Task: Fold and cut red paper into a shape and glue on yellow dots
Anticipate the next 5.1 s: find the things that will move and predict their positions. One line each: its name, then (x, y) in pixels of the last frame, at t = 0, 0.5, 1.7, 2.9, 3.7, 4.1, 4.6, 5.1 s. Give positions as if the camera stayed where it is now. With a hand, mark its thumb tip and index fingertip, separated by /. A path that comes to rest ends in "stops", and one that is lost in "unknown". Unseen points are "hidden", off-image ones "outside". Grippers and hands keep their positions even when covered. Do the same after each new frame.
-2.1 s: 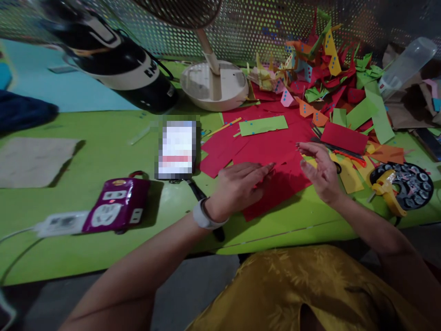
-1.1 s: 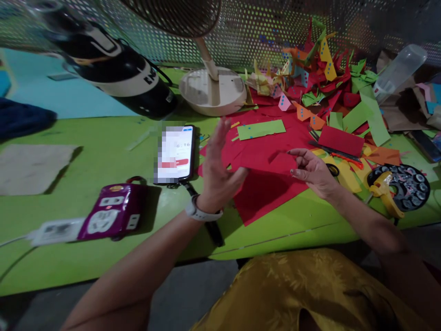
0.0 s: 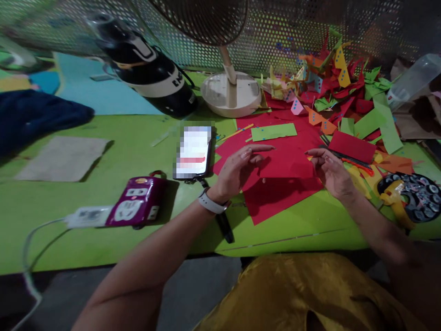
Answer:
folded red paper piece: (286, 165) (287, 164) (274, 147) (288, 157) (290, 164) (295, 180) (286, 182) (286, 182)
left hand: (254, 150)/(266, 152) (267, 161)/(270, 150) (271, 165)/(277, 154) (271, 159)/(267, 157) (272, 163)/(269, 164) (280, 174)/(275, 176) (268, 162)/(267, 165) (230, 136)/(231, 135)
right hand: (321, 158)/(309, 154) (320, 158)/(309, 154) (363, 156)/(365, 149) (338, 191)/(330, 190) (330, 189)/(323, 186) (325, 190)/(317, 180) (322, 183)/(319, 176) (336, 178)/(339, 175)

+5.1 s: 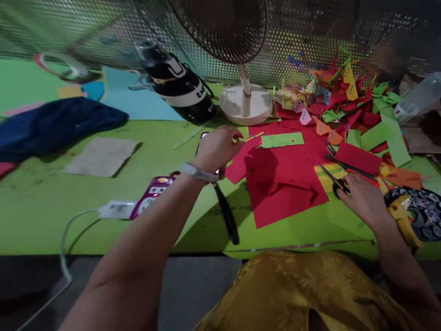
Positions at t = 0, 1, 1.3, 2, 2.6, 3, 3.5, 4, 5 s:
black-handled scissors: (335, 181) (335, 183) (335, 183) (335, 184) (330, 180) (312, 183) (309, 189) stops
thin yellow paper strip: (249, 138) (255, 133) (256, 131) (261, 137) (278, 155) (282, 161) (285, 164) stops
right hand: (341, 188)/(344, 185) (340, 191)/(344, 186) (341, 191)/(343, 187) (343, 193)/(344, 191) (331, 191)/(337, 189) (305, 199)/(316, 194) (306, 205)/(314, 201) stops

